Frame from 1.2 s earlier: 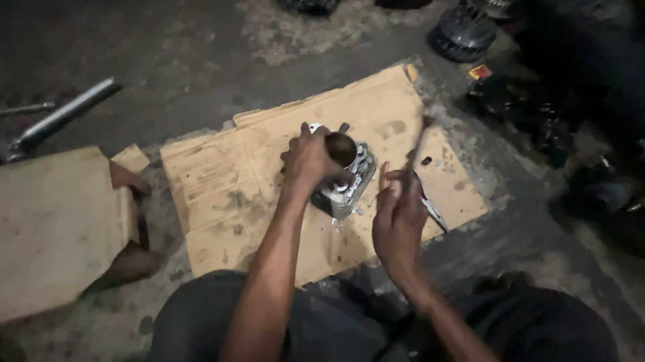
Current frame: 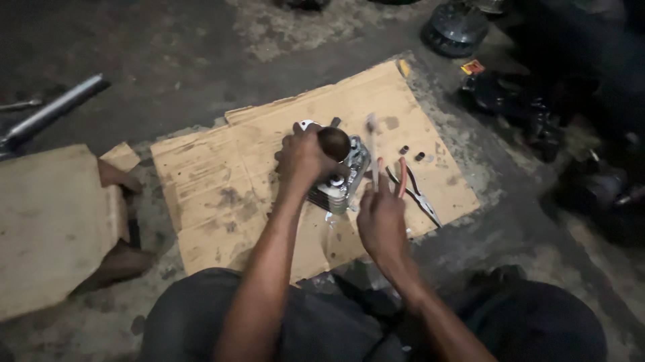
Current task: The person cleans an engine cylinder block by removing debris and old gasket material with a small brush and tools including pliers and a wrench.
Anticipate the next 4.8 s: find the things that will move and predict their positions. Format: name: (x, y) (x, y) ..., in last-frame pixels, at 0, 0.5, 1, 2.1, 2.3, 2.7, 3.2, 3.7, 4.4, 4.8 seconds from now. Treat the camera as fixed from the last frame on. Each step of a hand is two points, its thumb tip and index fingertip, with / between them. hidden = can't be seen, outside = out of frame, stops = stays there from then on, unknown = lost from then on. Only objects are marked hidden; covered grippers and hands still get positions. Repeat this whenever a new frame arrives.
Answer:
steel open-end wrench: (374, 163) (362, 173) (359, 181) (375, 169) (389, 159) (398, 154) (389, 152) (387, 169) (392, 165) (376, 177)
left hand: (346, 176)/(321, 130) (345, 178)/(320, 133) (345, 179)/(321, 131) (342, 183)/(331, 129) (342, 183)/(331, 131) (344, 181)/(332, 127) (344, 180)/(333, 130) (347, 180)/(334, 129) (341, 177)/(325, 128) (340, 179)/(326, 125)
right hand: (369, 188)/(378, 164) (368, 193)/(379, 162) (357, 201)/(359, 191) (376, 193)/(379, 197) (389, 187)/(391, 182) (389, 183)/(391, 187) (396, 179)/(399, 184) (395, 183)/(400, 177) (388, 183)/(394, 192) (385, 194)/(391, 198)

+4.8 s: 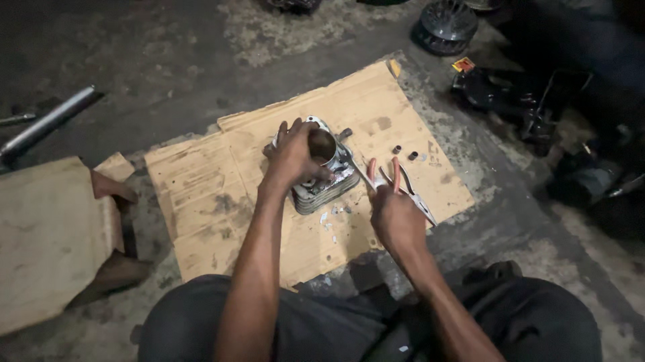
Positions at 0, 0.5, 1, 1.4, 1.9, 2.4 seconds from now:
steel open-end wrench: (365, 177) (363, 176) (387, 159) (360, 182) (370, 161) (372, 165)
left hand: (329, 181)/(314, 127) (333, 174)/(309, 129) (331, 177)/(310, 124) (322, 172)/(307, 126) (323, 168)/(302, 124) (319, 173)/(299, 123)
right hand: (374, 193)/(381, 197) (374, 185)/(379, 182) (377, 181)/(380, 178) (377, 193)/(376, 193) (373, 187)/(373, 169) (372, 188)/(374, 174)

